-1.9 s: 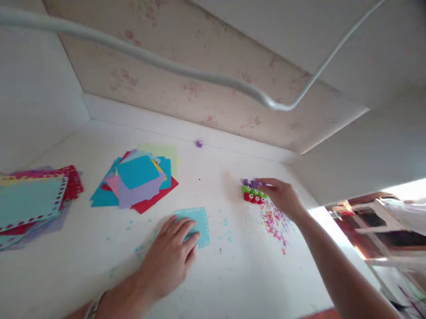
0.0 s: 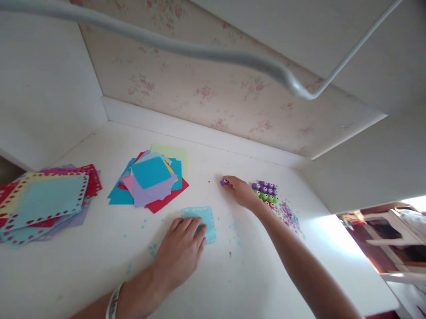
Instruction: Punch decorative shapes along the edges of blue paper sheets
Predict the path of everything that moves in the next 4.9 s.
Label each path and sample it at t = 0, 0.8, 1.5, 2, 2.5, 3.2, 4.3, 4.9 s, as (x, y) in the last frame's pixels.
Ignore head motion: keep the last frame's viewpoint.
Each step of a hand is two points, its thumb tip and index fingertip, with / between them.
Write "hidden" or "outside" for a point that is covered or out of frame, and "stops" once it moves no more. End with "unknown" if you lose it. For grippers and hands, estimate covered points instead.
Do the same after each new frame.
light blue paper sheet with punched edges: (199, 225) (200, 227) (197, 243) (197, 245) (196, 245) (199, 241) (201, 232) (201, 232)
small purple craft punch: (224, 183) (230, 237) (230, 234) (224, 235) (221, 237) (216, 243) (209, 244) (210, 245)
left hand: (203, 238)/(208, 230) (199, 226)/(200, 206) (203, 232)/(195, 232) (202, 234)/(195, 228) (202, 235)/(198, 224) (206, 234)/(204, 223) (206, 244)/(209, 233) (206, 245)/(210, 234)
right hand: (226, 184)/(221, 180) (231, 241)/(226, 230) (231, 241)/(225, 229) (226, 242)/(221, 229) (225, 244)/(218, 232) (222, 240)/(216, 239) (217, 242)/(218, 243) (217, 243)/(219, 245)

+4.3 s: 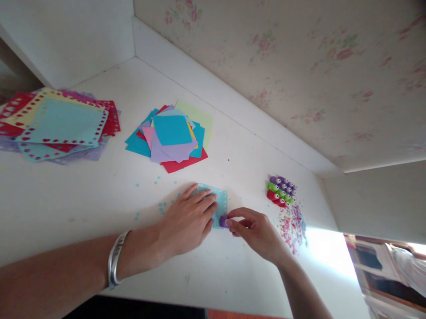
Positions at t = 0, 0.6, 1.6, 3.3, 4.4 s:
light blue paper sheet with punched edges: (212, 206) (212, 205) (216, 202) (217, 198) (214, 199)
small purple craft punch: (224, 222) (224, 223) (246, 236) hidden hidden
left hand: (215, 219)/(220, 209) (215, 220)/(220, 211) (212, 213)/(221, 208) (208, 186)/(212, 179) (211, 189)/(219, 168)
right hand: (227, 221)/(225, 221) (225, 221)/(227, 223) (248, 241)/(241, 234) unknown

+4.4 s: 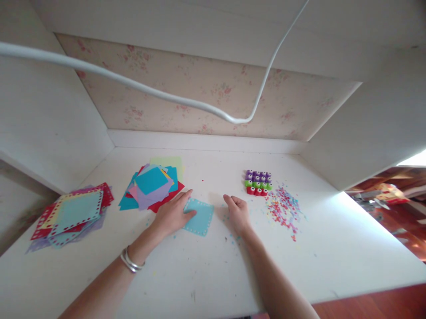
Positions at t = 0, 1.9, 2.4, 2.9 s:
light blue paper sheet with punched edges: (198, 217) (91, 200) (75, 200) hidden
stack of colored papers with punched edges: (72, 214) (86, 209) (77, 208) hidden
left hand: (192, 210)/(193, 191) (95, 208)/(85, 196) (65, 208)/(70, 212) unknown
right hand: (225, 195)/(233, 209) (220, 200)/(228, 213) stops

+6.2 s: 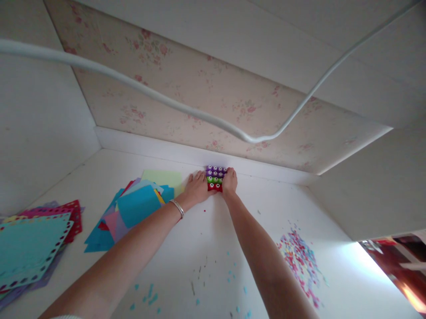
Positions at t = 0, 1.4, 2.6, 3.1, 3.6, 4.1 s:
left hand: (217, 190)/(210, 176) (182, 306)/(197, 318) (135, 231)/(133, 216) (118, 224)/(121, 220) (114, 223)/(121, 219) (114, 223)/(121, 219)
right hand: (226, 168)/(227, 167) (235, 276)/(229, 277) (234, 283)/(228, 286) outside outside/(84, 313) (273, 253)/(274, 238)

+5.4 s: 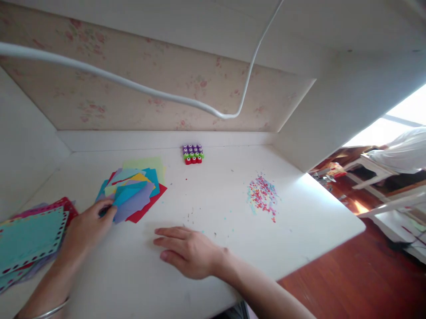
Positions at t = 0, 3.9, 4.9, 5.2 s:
teal blue square paper sheet: (130, 192) (188, 198) (199, 207) (199, 206)
left hand: (114, 206)/(114, 204) (191, 224)/(194, 212) (198, 231)/(205, 223) (197, 229)/(204, 218)

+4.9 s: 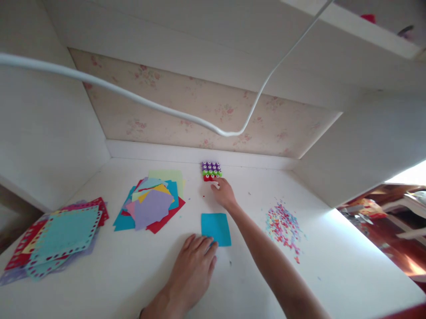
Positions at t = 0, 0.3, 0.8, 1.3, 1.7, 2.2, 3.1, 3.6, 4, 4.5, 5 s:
teal blue square paper sheet: (216, 229) (216, 228) (219, 226) (221, 228) (221, 228) (224, 236) (221, 238) (219, 242) (215, 240) (215, 241) (216, 244)
small red craft punch: (218, 178) (218, 179) (204, 228) (203, 231) (200, 227) (200, 226) (202, 227) (205, 228) stops
left hand: (213, 256)/(221, 247) (213, 253)/(220, 242) (201, 236)/(206, 222) (200, 237)/(207, 225) (198, 231)/(201, 223) (197, 230)/(200, 221) (199, 231)/(202, 221) (201, 232)/(204, 222) stops
right hand: (212, 186)/(211, 180) (215, 181)/(216, 178) (207, 231)/(203, 220) (219, 225)/(219, 212) (223, 224)/(222, 213) (227, 216)/(225, 213) (224, 219)/(221, 216) (221, 230)/(217, 220) (216, 236)/(211, 226) (216, 237)/(210, 231) (216, 239)/(211, 232)

